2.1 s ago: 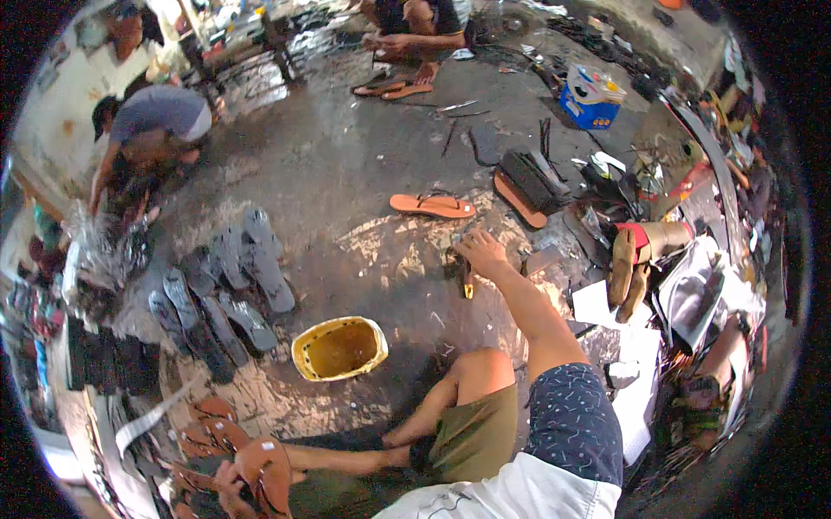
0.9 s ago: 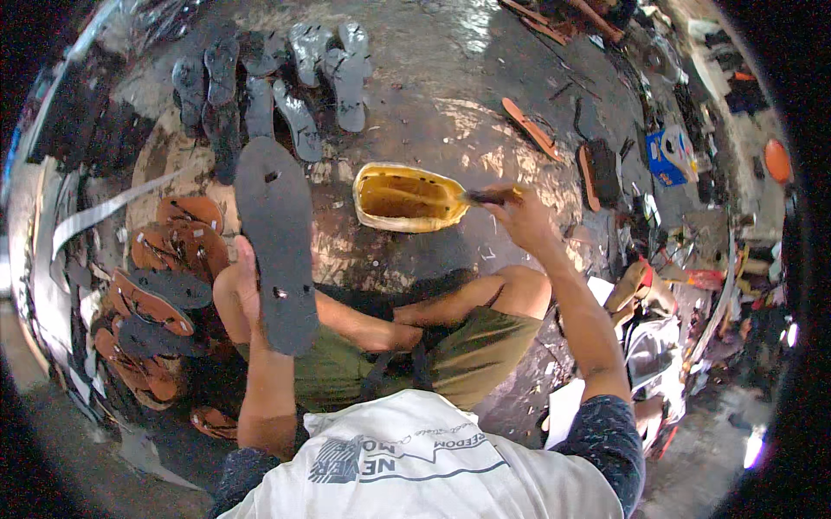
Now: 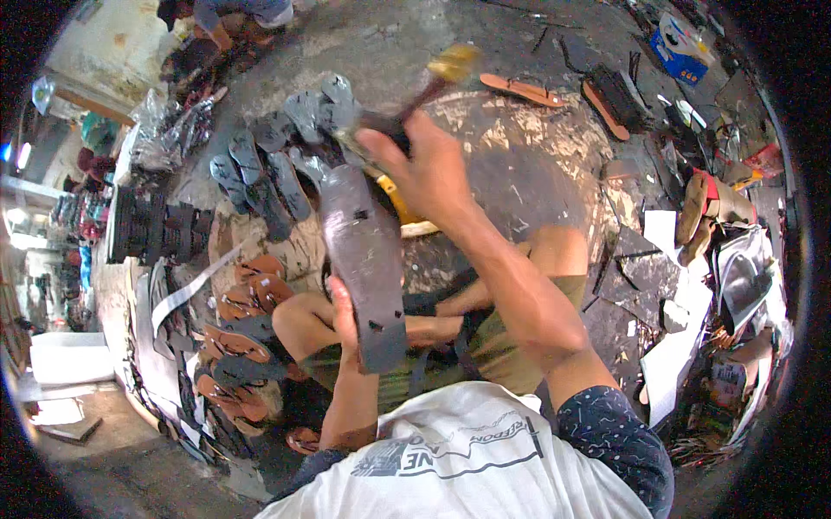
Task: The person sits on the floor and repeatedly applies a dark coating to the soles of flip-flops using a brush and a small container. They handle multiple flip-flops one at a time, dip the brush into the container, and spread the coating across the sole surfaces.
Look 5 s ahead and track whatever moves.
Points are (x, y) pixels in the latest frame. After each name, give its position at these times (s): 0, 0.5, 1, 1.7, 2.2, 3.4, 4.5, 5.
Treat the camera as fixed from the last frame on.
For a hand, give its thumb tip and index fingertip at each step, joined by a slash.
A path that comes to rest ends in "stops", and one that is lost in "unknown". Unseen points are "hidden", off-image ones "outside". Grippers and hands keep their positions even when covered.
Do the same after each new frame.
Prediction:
yellow-tipped brush: (409, 104) (395, 211) (412, 177) (358, 204) (402, 280) (410, 259) (407, 255) (427, 104)
brown flip-flop with dark sole: (366, 266) (327, 246) (349, 253) (327, 221) (283, 214) (301, 211) (308, 221) (369, 254)
left hand: (327, 284)/(362, 250) (287, 261)/(326, 222) (303, 259)/(342, 225) (277, 234)/(320, 196) (236, 225)/(277, 175) (328, 258)/(338, 236) (282, 220)/(324, 187) (344, 264)/(366, 232)
right hand: (367, 136)/(388, 121) (356, 248)/(356, 228) (363, 199)/(370, 173) (345, 251)/(348, 234) (358, 327)/(349, 302) (403, 264)/(385, 259) (356, 288)/(353, 262) (387, 133)/(401, 129)

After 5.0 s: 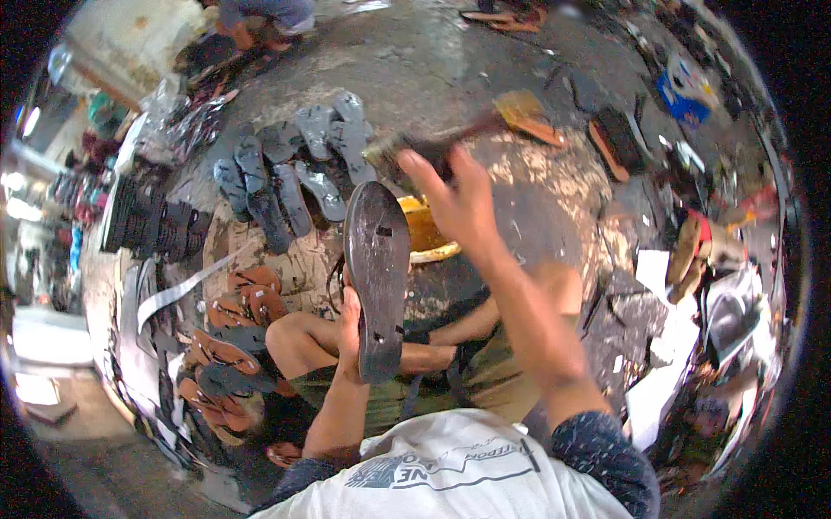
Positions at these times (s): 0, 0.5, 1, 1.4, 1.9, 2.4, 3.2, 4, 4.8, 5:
yellow-tipped brush: (448, 136) (615, 206) (554, 173) (424, 220) (532, 123) (488, 165) (517, 165) (397, 209) (380, 253) (375, 214)
brown flip-flop with dark sole: (378, 279) (375, 127) stops
brown flip-flop with dark sole: (225, 353) (225, 353) (225, 353) (225, 353) (213, 356) (278, 367) (261, 317) (309, 322) (309, 320) (311, 314)
left hand: (350, 286)/(372, 256) (339, 151)/(349, 155) (226, 367)/(216, 364) (227, 369)/(218, 360) (216, 365)/(208, 357) (300, 382)/(266, 362) (262, 332)/(273, 312) (269, 331)/(304, 285) (267, 322)/(315, 286) (267, 312)/(315, 277)
right hand: (406, 161)/(419, 158) (581, 208)/(586, 198) (516, 202)/(521, 177) (416, 237)/(416, 222) (514, 149)/(516, 136) (472, 183)/(475, 169) (503, 173)/(505, 161) (355, 238)/(366, 214) (341, 279)/(360, 258) (337, 254)/(344, 223)

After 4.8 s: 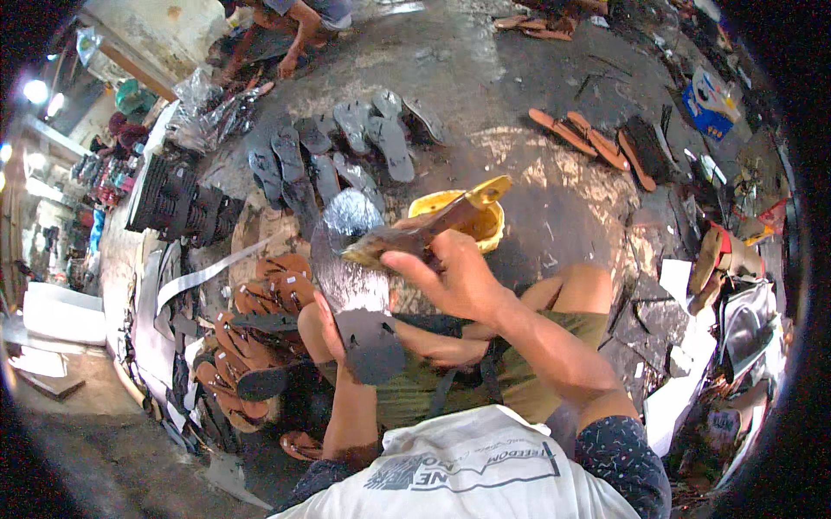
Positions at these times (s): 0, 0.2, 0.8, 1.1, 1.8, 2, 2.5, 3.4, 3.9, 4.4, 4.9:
yellow-tipped brush: (426, 227) (424, 191) (417, 291) (429, 256) (394, 295) (423, 222) (605, 225) (455, 202) (538, 195) (452, 171) (435, 144)
brown flip-flop with dark sole: (357, 285) (360, 279) (337, 234) (332, 231) (346, 220) (390, 283) (405, 123) stops
brown flip-flop with dark sole: (264, 320) (264, 320) (264, 320) (264, 320) (264, 320) (264, 320) (264, 320) (224, 298) (293, 316) (335, 283) (366, 289)
left hand: (307, 294)/(356, 262) (307, 284)/(357, 253) (303, 235)/(339, 206) (289, 233)/(323, 199) (307, 219)/(355, 199) (340, 233)/(385, 214) (354, 166)/(367, 166) (223, 317)/(207, 312) (337, 341)/(295, 316) (313, 280)/(352, 261) (326, 317)/(357, 284)
right hand: (389, 249)/(407, 232) (387, 225)/(394, 198) (380, 319)/(375, 298) (379, 285)/(375, 254) (371, 338)/(370, 313) (385, 260)/(386, 238) (566, 222)/(569, 214) (446, 219)/(457, 209) (544, 201)/(546, 186) (422, 190)/(425, 169) (398, 170)/(410, 151)

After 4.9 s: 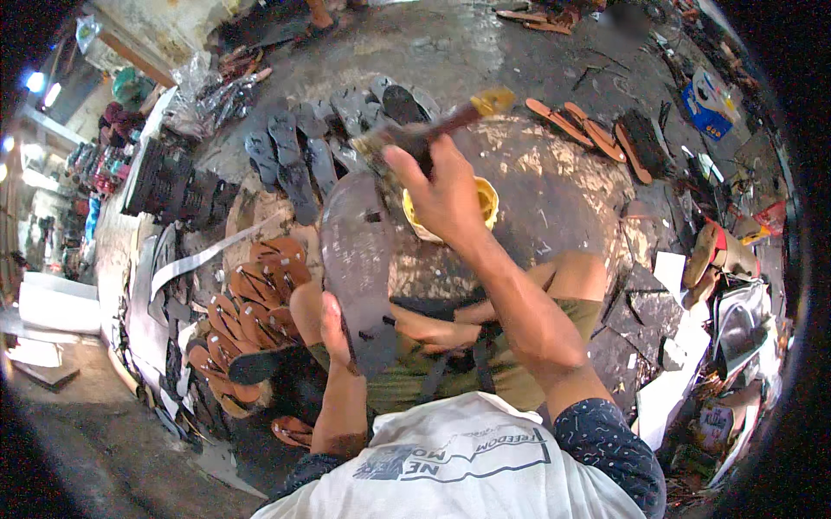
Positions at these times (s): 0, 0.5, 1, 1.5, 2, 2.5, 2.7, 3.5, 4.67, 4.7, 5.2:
yellow-tipped brush: (431, 130) (408, 206) (398, 169) (404, 268) (406, 303) (432, 253) (418, 156) (396, 217) (593, 161) (592, 157) (446, 192)
brown flip-flop with dark sole: (358, 270) (335, 261) (343, 272) (326, 233) (301, 214) (323, 211) (357, 239) (362, 236) (359, 114) stops
brown flip-flop with dark sole: (264, 365) (264, 365) (264, 365) (264, 365) (264, 365) (264, 365) (264, 365) (264, 365) (264, 365) (264, 365) (245, 343)
left hand: (318, 301)/(350, 269) (289, 280)/(323, 245) (294, 291)/(329, 259) (283, 247)/(317, 214) (261, 218)/(297, 186) (284, 220)/(318, 181) (311, 253)/(350, 222) (323, 245)/(362, 212) (215, 341)/(230, 348) (215, 371)/(228, 373) (271, 355)/(247, 354)
right hand: (393, 154)/(406, 136) (379, 237)/(374, 218) (376, 203)/(376, 177) (373, 295)/(368, 272) (384, 338)/(373, 314) (388, 278)/(386, 248) (379, 186)/(389, 155) (373, 245)/(371, 222) (572, 180)/(582, 167) (567, 180)/(579, 161) (441, 202)/(450, 188)

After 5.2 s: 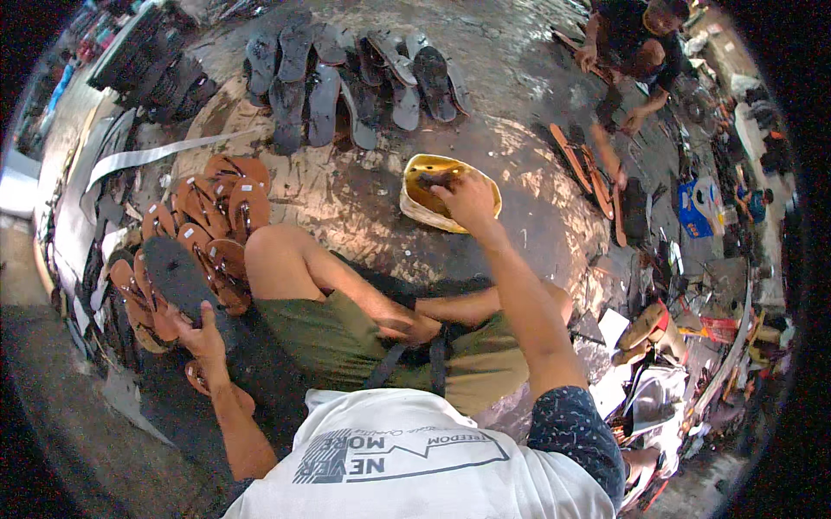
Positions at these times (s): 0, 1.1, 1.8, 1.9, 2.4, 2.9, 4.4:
yellow-tipped brush: (444, 179) (538, 189) (553, 185) (552, 183) (547, 173) (440, 178) (431, 212)
brown flip-flop with dark sole: (179, 280) (267, 321) (276, 325) (271, 321) (302, 316) (349, 246) (348, 236)
left hand: (204, 300)/(178, 293) (252, 339)/(245, 319) (259, 347)/(253, 338) (249, 331)/(244, 323) (306, 343)/(306, 286) (294, 231)/(344, 211) (294, 229)/(349, 210)
right hand: (437, 187)/(449, 176) (521, 197)/(526, 191) (539, 191)/(542, 188) (535, 190)/(538, 184) (534, 179)/(535, 174) (391, 199)/(396, 171) (385, 237)/(393, 205)

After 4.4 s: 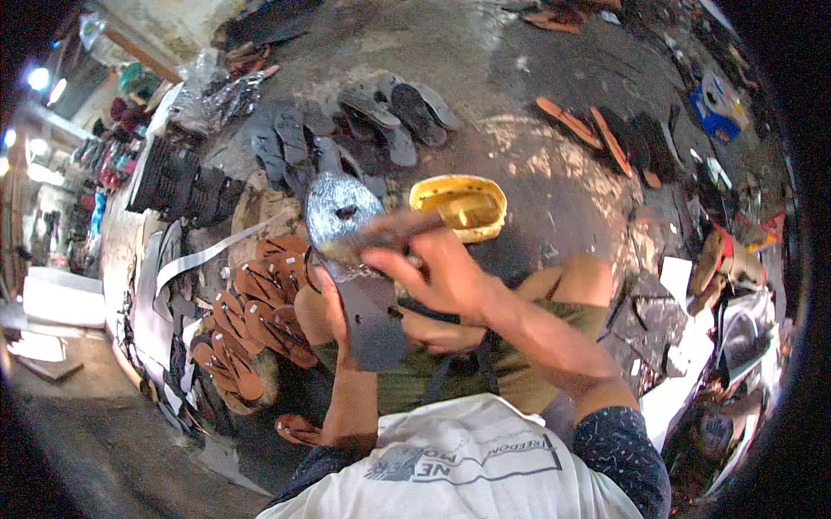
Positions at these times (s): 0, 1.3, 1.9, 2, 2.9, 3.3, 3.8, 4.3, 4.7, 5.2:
yellow-tipped brush: (405, 230) (423, 265) (429, 275) (436, 261) (421, 279) (448, 259) (404, 220) (441, 121) (552, 210) (599, 190)
brown flip-flop with dark sole: (356, 270) (328, 220) (340, 203) (360, 196) (332, 216) (306, 207) (351, 229) (396, 251) (372, 184) (333, 120)
left hand: (317, 277)/(358, 250) (294, 214)/(336, 190) (299, 206)/(332, 173) (308, 219)/(334, 192) (293, 211)/(339, 182) (269, 222)/(309, 172) (316, 240)/(365, 214) (358, 274)/(400, 253) (351, 184)/(373, 175) (211, 285)/(231, 288)
right hand: (373, 261)/(371, 235) (377, 291)/(374, 267) (436, 269)/(411, 260) (443, 252)/(420, 244) (386, 310)/(379, 293) (410, 299)/(405, 271) (389, 242)/(383, 219) (400, 148)/(415, 129) (526, 219)/(530, 205) (572, 212)/(596, 194)

